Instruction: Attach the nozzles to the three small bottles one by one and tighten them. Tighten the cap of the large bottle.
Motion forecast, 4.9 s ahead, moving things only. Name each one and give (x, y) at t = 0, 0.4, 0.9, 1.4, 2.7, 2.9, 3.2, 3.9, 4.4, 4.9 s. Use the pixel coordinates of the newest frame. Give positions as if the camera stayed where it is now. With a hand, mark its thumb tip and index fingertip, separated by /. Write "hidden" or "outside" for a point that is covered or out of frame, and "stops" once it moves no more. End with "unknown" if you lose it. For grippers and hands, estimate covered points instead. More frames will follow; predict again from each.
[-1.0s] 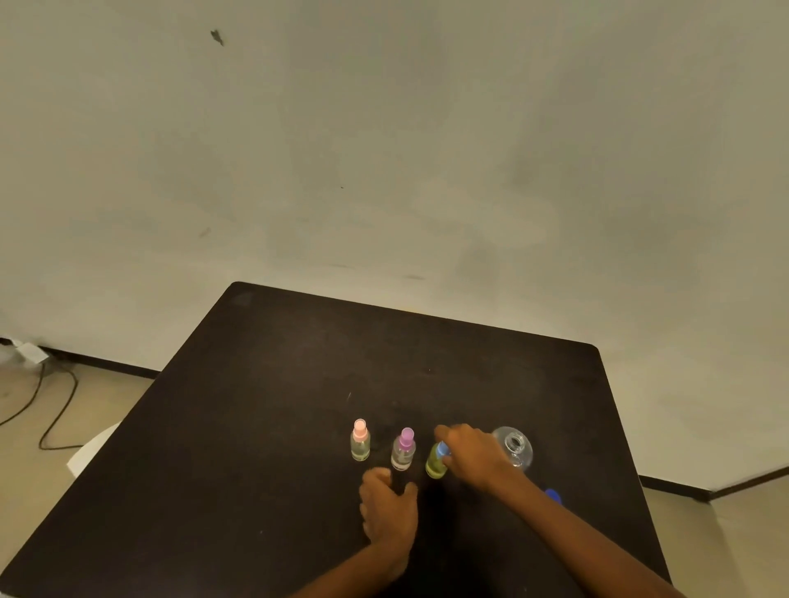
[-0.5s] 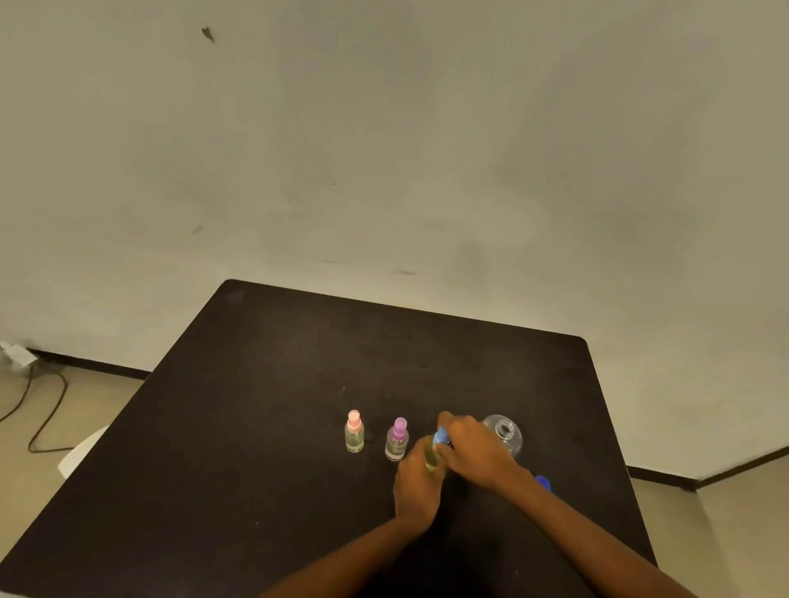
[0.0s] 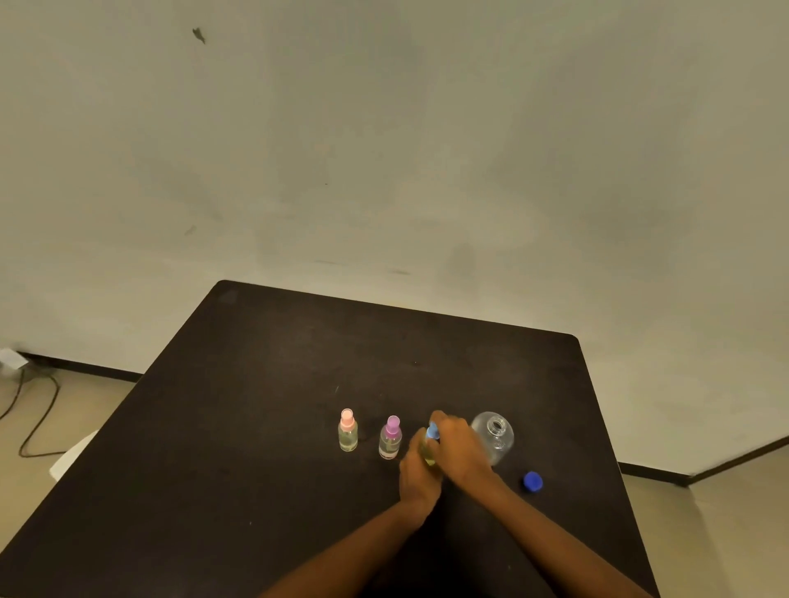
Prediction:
dark blue bottle cap: (531, 482) (531, 482) (531, 482) (541, 461) (502, 423) stops
left hand: (445, 452)/(446, 445) (439, 450)/(439, 449) (439, 486)/(416, 461) (500, 440)/(493, 397) (496, 439)/(485, 421) (502, 440)/(492, 415) (503, 445)/(491, 421) stops
right hand: (432, 433)/(432, 431) (437, 437)/(432, 416) (535, 478)/(533, 460) (533, 468)/(532, 459) (500, 419)/(484, 406) (488, 419)/(494, 403) (487, 424)/(494, 390) (485, 423)/(495, 393) (487, 418)/(498, 404) (487, 419)/(493, 404)

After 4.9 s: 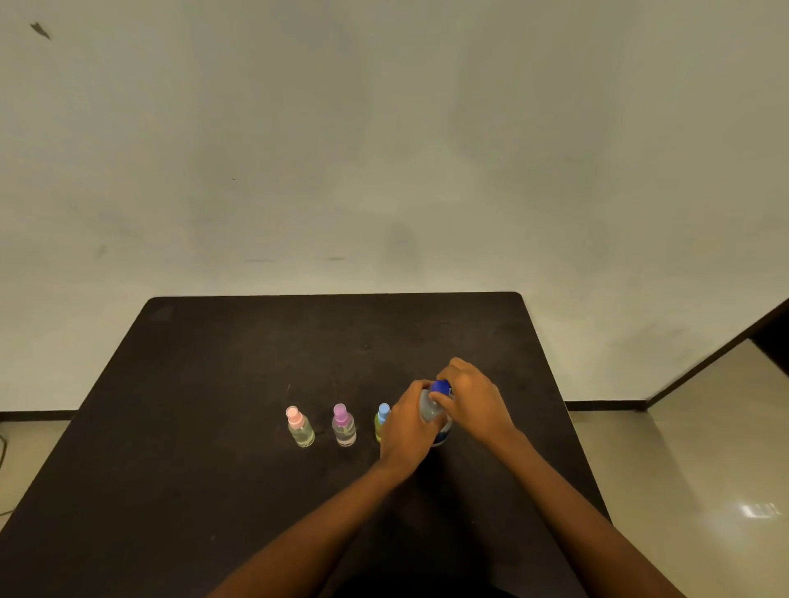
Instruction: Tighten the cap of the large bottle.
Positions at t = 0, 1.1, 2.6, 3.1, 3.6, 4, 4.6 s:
right hand: (428, 389)/(433, 374) (435, 389)/(428, 379) (434, 390)/(434, 378) (425, 381)/(442, 367) (429, 387)/(437, 377) (425, 385)/(438, 376) (428, 397)/(443, 390)

